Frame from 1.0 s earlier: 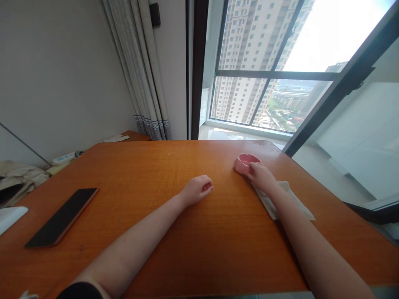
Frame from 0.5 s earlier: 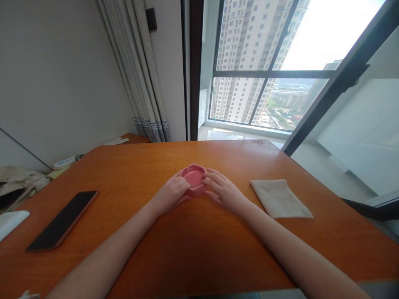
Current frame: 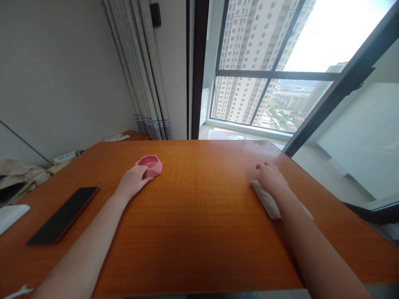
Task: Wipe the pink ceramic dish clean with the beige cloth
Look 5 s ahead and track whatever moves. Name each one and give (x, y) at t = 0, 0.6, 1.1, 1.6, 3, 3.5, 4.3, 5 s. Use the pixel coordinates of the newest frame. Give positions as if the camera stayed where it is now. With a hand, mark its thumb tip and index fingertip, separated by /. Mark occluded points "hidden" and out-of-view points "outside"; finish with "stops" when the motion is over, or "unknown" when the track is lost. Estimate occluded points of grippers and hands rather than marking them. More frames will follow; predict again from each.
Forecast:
pink ceramic dish: (149, 167) (152, 166) (152, 166) (152, 166) (152, 166) (152, 166) (197, 176) (203, 173)
beige cloth: (277, 200) (222, 211) (172, 203) (118, 204) stops
left hand: (153, 177)/(150, 174) (193, 206)/(198, 200) (176, 215)/(175, 211) (133, 205)/(134, 204) (209, 206)/(212, 205) (161, 167)/(157, 154) (200, 188)/(198, 187) (176, 186)/(178, 175)
right hand: (259, 175)/(256, 171) (214, 197)/(213, 193) (213, 186)/(210, 179) (212, 186)/(208, 179) (206, 200)/(195, 190) (207, 183)/(207, 177) (204, 187)/(204, 167) (205, 186)/(209, 176)

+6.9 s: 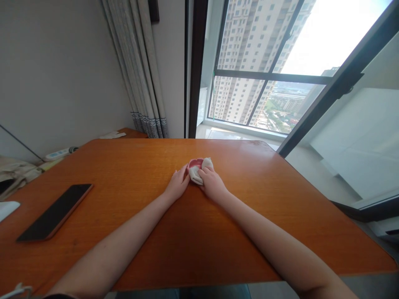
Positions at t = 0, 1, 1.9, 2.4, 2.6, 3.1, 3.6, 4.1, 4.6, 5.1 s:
beige cloth: (200, 171) (200, 175) (196, 183) (198, 181) (196, 181) (195, 184) (195, 182) (196, 181) (200, 181) (199, 184)
left hand: (191, 173)/(192, 164) (192, 176)/(181, 160) (187, 175)/(180, 159) (191, 176)/(182, 160) (187, 173)/(181, 159) (186, 173)/(181, 158) (187, 174)/(183, 161) stops
right hand: (199, 183)/(197, 177) (194, 184)/(193, 183) (197, 188)/(196, 190) (198, 185)/(198, 188) (197, 186)/(198, 188) (196, 186)/(195, 187) (196, 188)/(195, 188) (196, 187)/(195, 188) (198, 184)/(196, 185) (196, 188)/(194, 189)

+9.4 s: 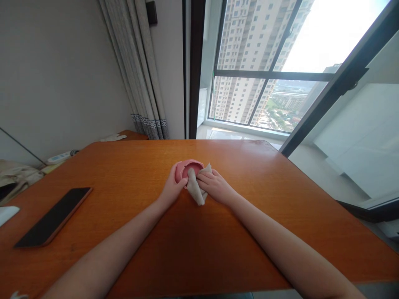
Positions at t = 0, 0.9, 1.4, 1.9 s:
pink ceramic dish: (189, 172) (188, 175) (191, 183) (186, 171)
beige cloth: (198, 184) (193, 188) (201, 171) (193, 180)
left hand: (187, 177)/(181, 163) (182, 173)/(182, 166) (186, 175)/(189, 168) (182, 170)/(185, 167)
right hand: (199, 186)/(195, 184) (197, 190)/(192, 186) (207, 176)/(197, 166) (190, 192)/(189, 178)

